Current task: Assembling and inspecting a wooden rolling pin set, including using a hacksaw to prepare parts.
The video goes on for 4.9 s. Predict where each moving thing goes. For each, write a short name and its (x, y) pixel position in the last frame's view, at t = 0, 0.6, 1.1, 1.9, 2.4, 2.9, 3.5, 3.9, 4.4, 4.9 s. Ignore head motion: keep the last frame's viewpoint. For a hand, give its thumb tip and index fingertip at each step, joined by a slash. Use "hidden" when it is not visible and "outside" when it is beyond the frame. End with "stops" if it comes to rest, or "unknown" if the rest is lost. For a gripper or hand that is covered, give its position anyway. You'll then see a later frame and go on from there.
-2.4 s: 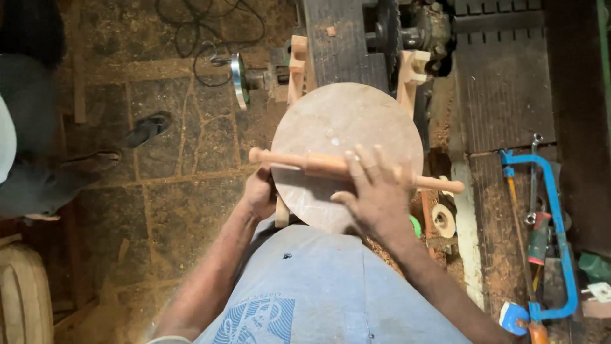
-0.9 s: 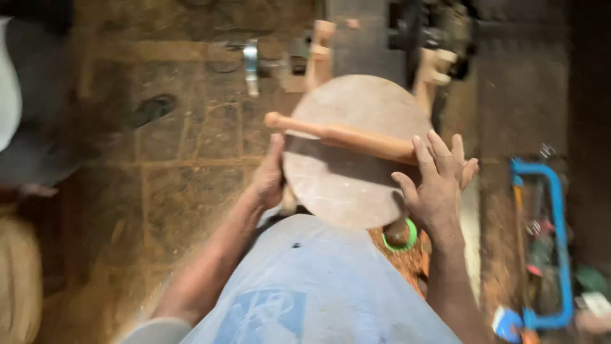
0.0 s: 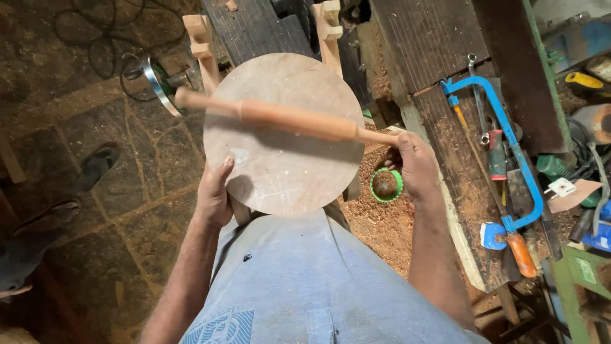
wooden rolling pin: (300, 120) (306, 94) (311, 79) (310, 86) (308, 88) (317, 121) (313, 105) (311, 94) (317, 123) (299, 54)
round wooden rolling board with legs and pin holder: (284, 136) (289, 124) (305, 97) stops
left hand: (230, 162)/(230, 144) (227, 141)/(222, 127) (244, 107)/(233, 100) (232, 87)/(224, 80) (231, 99)/(230, 98) (263, 147)/(230, 114) (263, 127)/(224, 91) (262, 111)/(218, 76) (282, 159)/(246, 124) (257, 57)/(217, 22)
right hand: (403, 134)/(388, 138) (405, 126)/(396, 131) (401, 116)/(393, 121) (370, 92)/(383, 71) (375, 93)/(383, 72) (374, 124)/(394, 88) (370, 105)/(387, 67) (365, 88)/(389, 43) (364, 140)/(382, 98) (347, 32)/outside

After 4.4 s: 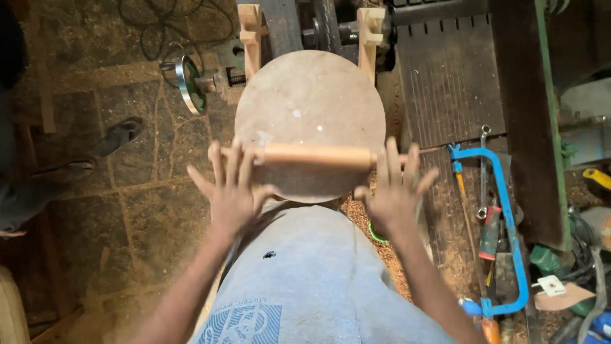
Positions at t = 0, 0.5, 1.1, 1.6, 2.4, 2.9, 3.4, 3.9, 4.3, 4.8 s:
wooden rolling pin: (317, 156) (316, 87) (318, 127) (317, 117) (311, 23) (311, 23) outside (319, 8) (340, 31) (340, 26)
round wooden rolling board with legs and pin holder: (310, 126) (310, 126) (310, 126) (310, 126) (310, 126) (311, 130) (314, 132) (311, 161) (324, 175) (316, 175)
left hand: (273, 182)/(248, 141) (273, 83)/(246, 42) (277, 145)/(248, 103) (256, 133)/(252, 101) (178, 39)/(112, 7) (238, 104)/(252, 107) (224, 106)/(246, 107) (228, 147)/(244, 124) (236, 162)/(251, 128) (236, 163)/(251, 128)
right hand: (357, 184)/(386, 147) (364, 79)/(397, 43) (360, 142)/(391, 105) (377, 129)/(378, 105) (453, 34)/(472, 6) (370, 126)/(374, 118) (398, 122)/(388, 109) (394, 156)/(391, 148) (365, 91)/(387, 40) (323, 61)/outside

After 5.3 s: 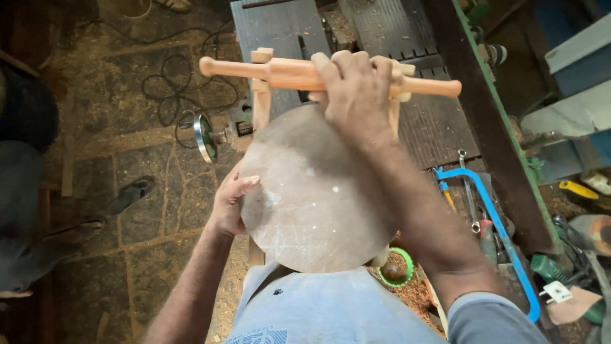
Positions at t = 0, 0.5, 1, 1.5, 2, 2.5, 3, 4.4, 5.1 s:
wooden rolling pin: (329, 77) (323, 153) (332, 84) (331, 88) (333, 89) (289, 90) (270, 105) (342, 97) (334, 95)
round wooden rolling board with legs and pin holder: (322, 188) (320, 190) (321, 195) (322, 199) (324, 198) (308, 192) (296, 202) (301, 202) (303, 200)
left hand: (256, 180)/(264, 153) (250, 189)/(258, 161) (256, 188)/(267, 161) (255, 191)/(266, 165) (258, 190)/(267, 164) (239, 192)/(253, 175) (227, 205)/(244, 189) (255, 212)/(259, 164) (254, 208)/(259, 161)
right hand: (316, 91)/(318, 58) (315, 165)/(313, 137) (312, 103)/(312, 64) (311, 108)/(313, 71) (311, 113)/(312, 74) (367, 184)/(374, 165) (303, 128)/(316, 81) (336, 125)/(352, 86) (339, 112)/(350, 74)

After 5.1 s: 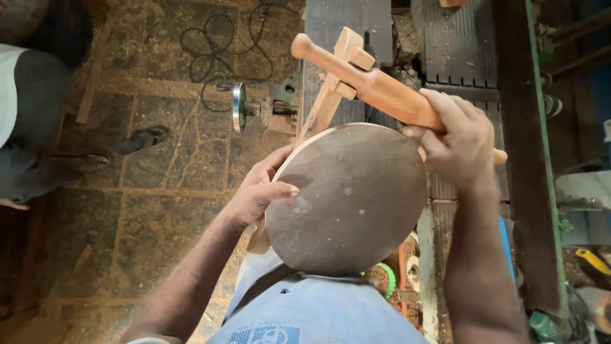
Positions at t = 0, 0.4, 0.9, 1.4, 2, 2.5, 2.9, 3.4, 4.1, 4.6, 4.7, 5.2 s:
wooden rolling pin: (406, 103) (414, 105) (387, 102) (360, 96) (507, 70) (488, 118) (473, 143) stops
round wooden rolling board with legs and pin holder: (346, 199) (347, 200) (342, 201) (331, 198) (322, 197) (322, 198) (330, 197) (337, 198) (329, 199) (345, 190) (349, 199) (369, 220)
left hand: (293, 193)/(304, 147) (286, 192)/(300, 149) (277, 183)/(297, 156) (264, 185)/(284, 169) (260, 186)/(274, 168) (265, 186)/(280, 162) (277, 184)/(292, 156) (281, 183)/(297, 156) (267, 186)/(284, 166) (272, 183)/(284, 161) (272, 177)/(287, 163) (305, 160)/(323, 165)
right hand: (408, 121)/(432, 87) (396, 125)/(412, 90) (326, 173)/(330, 158) (427, 166)/(430, 157) (469, 145)/(468, 141) (481, 159)/(491, 158) (509, 101)/(448, 91) (531, 72)/(437, 60) (388, 128)/(382, 119) (410, 201)/(419, 180) (408, 201)/(419, 177) (422, 280)/(447, 235)

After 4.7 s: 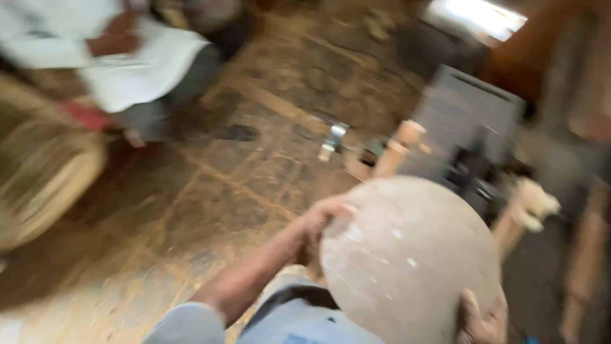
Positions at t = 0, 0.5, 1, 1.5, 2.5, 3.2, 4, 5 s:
round wooden rolling board with legs and pin holder: (411, 266) (429, 295) outside outside outside outside outside outside
left hand: (352, 210)/(366, 205) (384, 210)/(396, 222) (440, 325)/(441, 338) outside outside unknown
right hand: (471, 299)/(492, 282) outside outside outside outside outside outside outside

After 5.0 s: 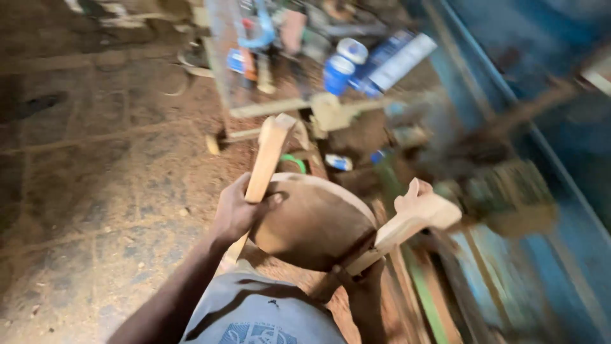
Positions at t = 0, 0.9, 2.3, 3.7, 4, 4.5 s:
round wooden rolling board with legs and pin holder: (311, 222) outside outside outside outside outside
left hand: (282, 198)/(270, 183) outside outside outside outside outside
right hand: (339, 269)/(364, 247) (128, 21)/outside outside outside outside outside

